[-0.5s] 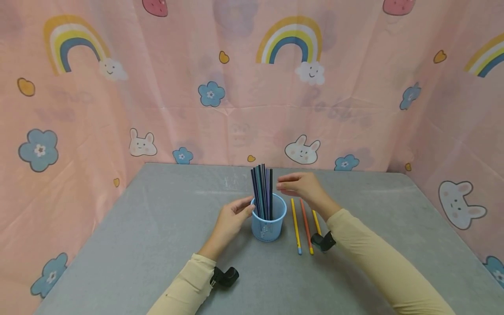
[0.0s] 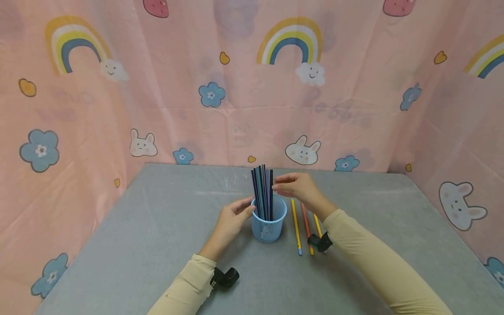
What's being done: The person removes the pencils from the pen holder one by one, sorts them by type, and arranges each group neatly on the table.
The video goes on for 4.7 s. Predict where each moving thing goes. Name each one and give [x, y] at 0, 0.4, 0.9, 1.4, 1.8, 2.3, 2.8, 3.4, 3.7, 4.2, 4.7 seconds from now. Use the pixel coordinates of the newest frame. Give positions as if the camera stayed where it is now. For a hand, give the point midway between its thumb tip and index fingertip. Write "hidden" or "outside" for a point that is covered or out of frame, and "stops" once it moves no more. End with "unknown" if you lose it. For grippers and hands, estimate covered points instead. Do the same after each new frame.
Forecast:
black pencil: [271, 199] [271, 200] [271, 199] [275, 194] [286, 178] [303, 169] [319, 180] [326, 198] [328, 204] [328, 215] [327, 219]
right hand: [280, 183] [280, 183] [278, 182] [282, 176] [294, 160] [314, 149] [326, 160] [329, 174] [331, 181] [330, 193] [329, 198]

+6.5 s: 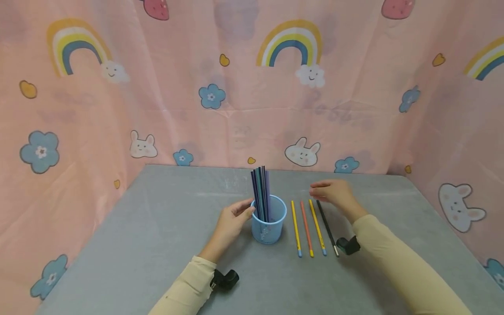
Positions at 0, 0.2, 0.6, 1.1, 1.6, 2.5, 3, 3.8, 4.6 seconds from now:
purple pencil: [268, 199] [268, 199] [268, 199] [268, 199] [268, 200] [282, 181] [304, 170] [331, 191] [339, 211]
right hand: [316, 187] [303, 185] [288, 183] [276, 183] [274, 183] [290, 160] [313, 151] [336, 170] [341, 189]

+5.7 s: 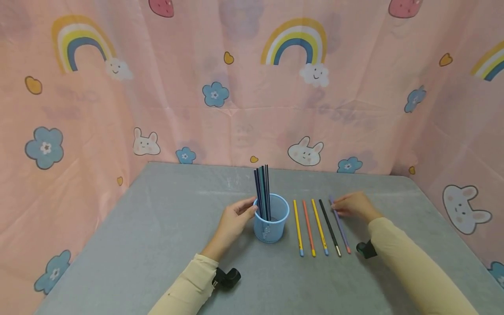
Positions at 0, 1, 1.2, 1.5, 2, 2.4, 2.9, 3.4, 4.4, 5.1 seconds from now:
dark striped pencil: [258, 199] [258, 199] [258, 199] [258, 199] [258, 199] [258, 199] [258, 199] [263, 199] [262, 191] [246, 181]
left hand: [265, 202] [265, 201] [265, 201] [265, 202] [265, 202] [265, 202] [265, 201] [267, 184] [270, 174] [253, 155]
right hand: [339, 206] [338, 194] [332, 194] [319, 195] [303, 198] [295, 201] [293, 205] stops

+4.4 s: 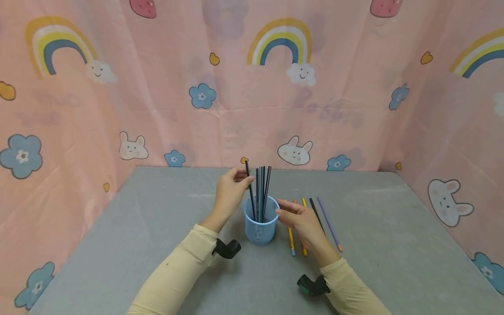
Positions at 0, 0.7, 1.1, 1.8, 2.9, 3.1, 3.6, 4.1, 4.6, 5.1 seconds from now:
dark striped pencil: [250, 192] [234, 183] [231, 198] [227, 221] [227, 228] stops
left hand: [259, 174] [241, 156] [242, 171] [239, 199] [239, 208] [240, 198] [251, 183] [261, 182] [266, 182] [266, 182]

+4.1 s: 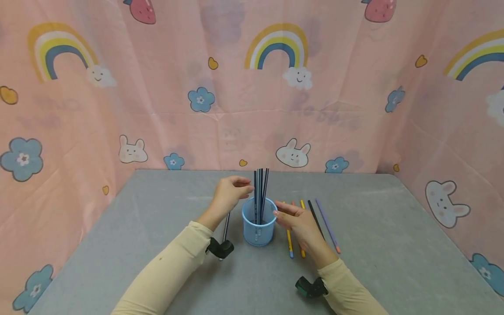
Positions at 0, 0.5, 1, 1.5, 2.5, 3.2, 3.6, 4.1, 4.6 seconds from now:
dark striped pencil: [256, 199] [256, 200] [256, 199] [254, 192] [234, 183] [224, 200] [219, 209] [216, 222] [215, 226]
left hand: [259, 184] [264, 184] [264, 184] [262, 173] [240, 160] [235, 176] [231, 186] [229, 200] [228, 205]

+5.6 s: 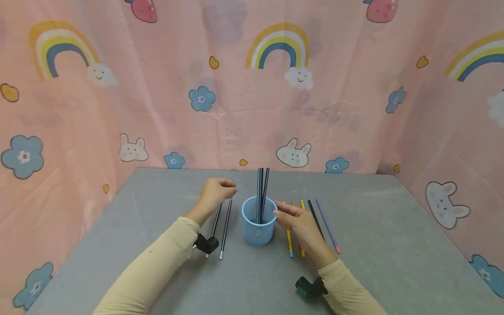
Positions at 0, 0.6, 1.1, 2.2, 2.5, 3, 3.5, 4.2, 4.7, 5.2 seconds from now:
teal striped pencil: [258, 198] [258, 198] [258, 198] [247, 178] [237, 180] [224, 196] [215, 209] [204, 221] [203, 225] [204, 226]
left hand: [244, 188] [266, 183] [267, 182] [253, 155] [243, 157] [233, 172] [228, 186] [219, 199] [218, 203] [218, 206]

